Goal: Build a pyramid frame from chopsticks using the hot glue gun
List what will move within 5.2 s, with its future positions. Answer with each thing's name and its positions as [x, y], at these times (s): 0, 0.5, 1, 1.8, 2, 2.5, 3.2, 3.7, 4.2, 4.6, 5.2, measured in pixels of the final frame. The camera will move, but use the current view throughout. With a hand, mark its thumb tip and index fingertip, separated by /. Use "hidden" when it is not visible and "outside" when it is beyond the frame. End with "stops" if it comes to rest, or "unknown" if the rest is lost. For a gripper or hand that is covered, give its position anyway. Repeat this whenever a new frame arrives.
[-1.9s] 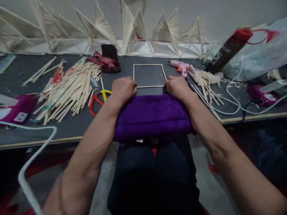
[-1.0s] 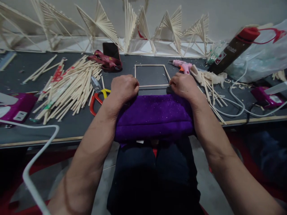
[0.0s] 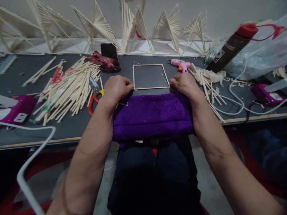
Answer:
left hand: [131, 87]/[133, 87] [131, 87]/[133, 87] [131, 84]/[131, 84] [130, 76]/[128, 76] [130, 77]/[129, 77] [136, 79]/[135, 78] [139, 88]/[142, 88] [140, 87]/[142, 87] [137, 79]/[140, 80] [138, 77]/[139, 77] [144, 72]/[146, 75]
right hand: [172, 81]/[173, 84] [171, 80]/[170, 82] [172, 78]/[171, 80] [168, 71]/[167, 72] [168, 72]/[167, 73] [170, 78]/[169, 79] [168, 89]/[166, 87] [168, 76]/[167, 78] unknown

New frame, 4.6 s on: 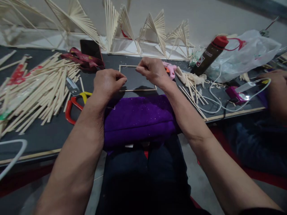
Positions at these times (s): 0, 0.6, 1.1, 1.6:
left hand: [125, 79]/[126, 79] [131, 75]/[134, 78] [130, 74]/[128, 77] [121, 67]/[123, 75]
right hand: [137, 69]/[137, 71] [131, 67]/[126, 69] [126, 68]/[119, 59] [130, 69]/[129, 73]

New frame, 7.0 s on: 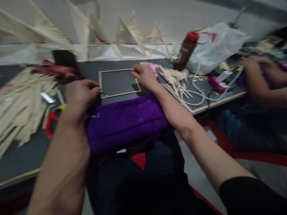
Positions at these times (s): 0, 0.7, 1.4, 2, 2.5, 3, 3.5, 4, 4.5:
right hand: [131, 72]/[130, 75] [136, 82]/[137, 82] [140, 79]/[139, 79] [138, 78]/[140, 82] [140, 93]/[138, 92] [139, 93]/[137, 92] [138, 85]/[135, 84] [137, 83]/[133, 81] [136, 81]/[133, 80]

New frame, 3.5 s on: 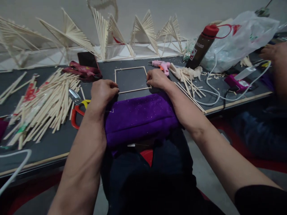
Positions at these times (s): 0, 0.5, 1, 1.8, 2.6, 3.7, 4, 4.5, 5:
left hand: [116, 89]/[116, 85] [115, 89]/[114, 86] [116, 85]/[113, 84] [122, 83]/[120, 83] [125, 86]/[124, 86] [126, 86]/[127, 86] stops
right hand: [150, 83]/[147, 82] [149, 81]/[146, 79] [148, 79]/[145, 78] [140, 76]/[142, 78] [140, 77]/[141, 79] [140, 79]/[141, 81] [141, 77]/[142, 80] [140, 78]/[141, 80] [161, 70]/[160, 74]

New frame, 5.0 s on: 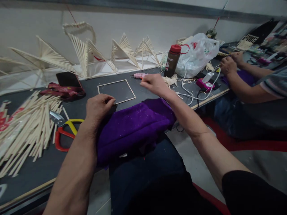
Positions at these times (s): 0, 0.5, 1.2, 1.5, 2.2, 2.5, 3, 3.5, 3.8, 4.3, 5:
pair of chopsticks: hidden hidden hidden [164, 81] [143, 77] [141, 88] [115, 98] [110, 97] stops
small bundle of chopsticks: [166, 95] [166, 95] [166, 95] [166, 95] [166, 95] [166, 95] [166, 95] [166, 95] [166, 95] [168, 99] [159, 95]
left hand: [113, 100]/[113, 100] [114, 101]/[116, 101] [115, 102]/[116, 102] [115, 102]/[118, 102] [115, 102]/[117, 101] [116, 102]/[118, 102] [120, 98]/[119, 98] [116, 96]/[115, 98] stops
right hand: [142, 83]/[141, 87] [170, 90]/[173, 90] [165, 91]/[167, 89] [167, 86]/[167, 87] [141, 87]/[144, 91] [143, 93]/[146, 96] [139, 97]/[143, 100] [170, 86]/[171, 84] [171, 91]/[172, 92] [170, 98]/[170, 98] [169, 92]/[168, 91]

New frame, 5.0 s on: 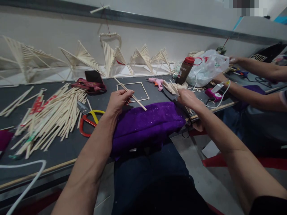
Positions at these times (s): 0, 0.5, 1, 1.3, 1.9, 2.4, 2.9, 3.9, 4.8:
pair of chopsticks: [130, 94] [146, 81] [152, 81] [153, 82] [155, 82] [158, 81] [158, 82] [159, 87] [134, 86]
small bundle of chopsticks: [178, 94] [160, 73] [167, 79] [168, 78] [168, 77] [174, 74] [177, 74] [182, 80] [187, 76]
left hand: [134, 93]/[133, 95] [149, 78]/[150, 80] [158, 89]/[157, 88] [159, 89]/[156, 91] [158, 92]/[156, 86] [161, 93]/[158, 95] [162, 93]/[157, 97] [162, 95]/[158, 99] [142, 88]/[138, 89]
right hand: [180, 96]/[179, 95] [151, 79]/[153, 83] [154, 88]/[155, 90] [154, 89]/[156, 92] [154, 88]/[154, 91] [154, 87]/[154, 91] [163, 74]/[160, 76] [170, 70]/[166, 76] [197, 68]/[187, 74]

